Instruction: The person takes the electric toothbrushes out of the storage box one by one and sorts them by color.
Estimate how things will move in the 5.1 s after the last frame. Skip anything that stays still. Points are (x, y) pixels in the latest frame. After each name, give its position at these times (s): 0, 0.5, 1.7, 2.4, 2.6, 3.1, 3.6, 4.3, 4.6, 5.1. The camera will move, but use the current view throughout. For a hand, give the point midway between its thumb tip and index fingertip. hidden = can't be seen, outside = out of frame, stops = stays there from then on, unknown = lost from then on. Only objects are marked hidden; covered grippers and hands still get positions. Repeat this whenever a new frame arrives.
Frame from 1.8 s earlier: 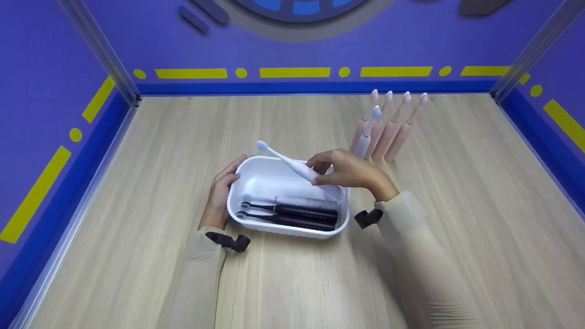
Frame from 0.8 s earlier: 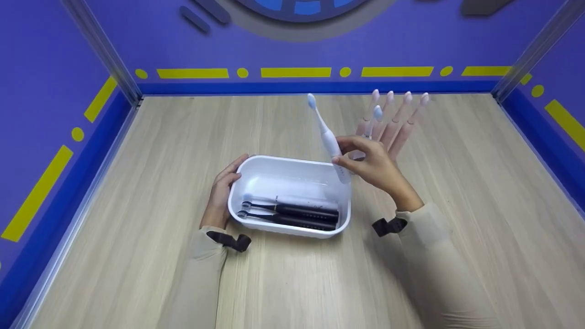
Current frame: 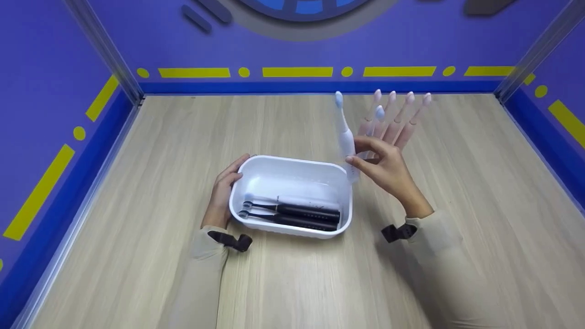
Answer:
white electric toothbrush: (346, 141) (362, 139) (385, 139) (385, 140) (384, 140) stops
right hand: (352, 155) (366, 154) (386, 153) (385, 154) stops

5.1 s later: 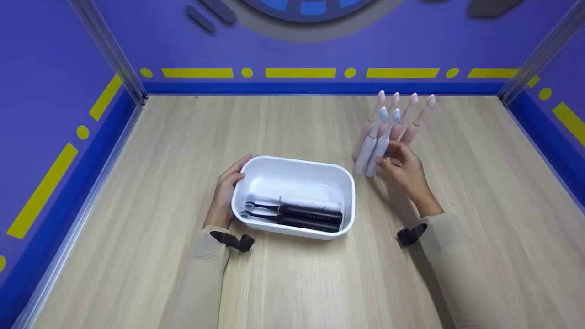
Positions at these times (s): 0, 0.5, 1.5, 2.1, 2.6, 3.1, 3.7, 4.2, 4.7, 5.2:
right hand: (384, 156) (386, 154) (393, 148) (389, 150) (371, 156) (353, 161) (333, 168) (320, 174) (311, 185) (305, 191)

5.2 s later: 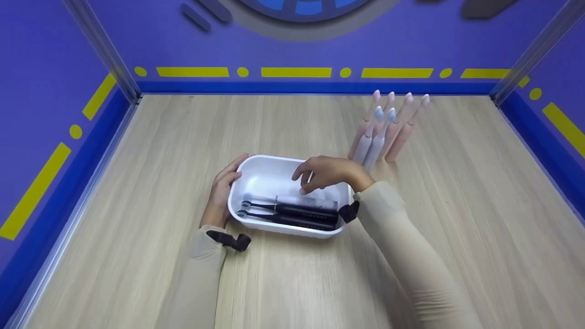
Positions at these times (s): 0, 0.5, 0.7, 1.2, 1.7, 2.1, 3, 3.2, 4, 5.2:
right hand: (302, 190) (298, 196) (298, 198) (298, 204) (299, 206) (299, 206) (299, 205) (300, 205) (300, 203) (305, 197)

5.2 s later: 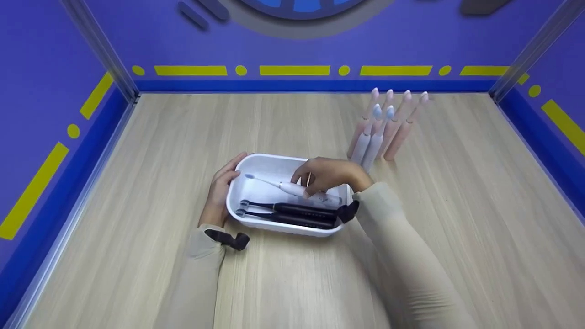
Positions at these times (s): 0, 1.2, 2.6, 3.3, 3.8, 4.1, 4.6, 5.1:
white electric toothbrush with silver ring: (294, 189) (298, 179) (306, 167) (314, 161) (323, 156) (331, 151) (345, 144) (360, 139)
right hand: (304, 195) (306, 186) (314, 174) (321, 169) (330, 165) (337, 161) (351, 155) (366, 150)

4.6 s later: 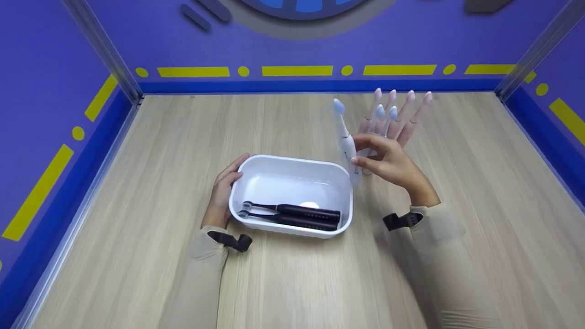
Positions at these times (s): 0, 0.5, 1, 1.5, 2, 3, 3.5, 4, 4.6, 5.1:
white electric toothbrush with silver ring: (348, 144) (364, 140) (383, 133) (398, 129) (405, 128) (404, 131) (400, 136) (397, 139) stops
right hand: (354, 156) (369, 151) (385, 143) (399, 138) (406, 136) (403, 140) (400, 145) (397, 148) stops

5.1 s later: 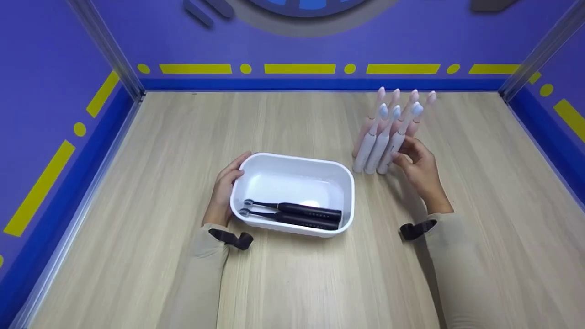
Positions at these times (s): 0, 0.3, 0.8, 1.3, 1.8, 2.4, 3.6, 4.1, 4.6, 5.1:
right hand: (397, 149) (396, 150) (396, 151) (396, 152) (401, 150) (417, 143) (359, 156) (324, 173) (309, 184) (301, 193)

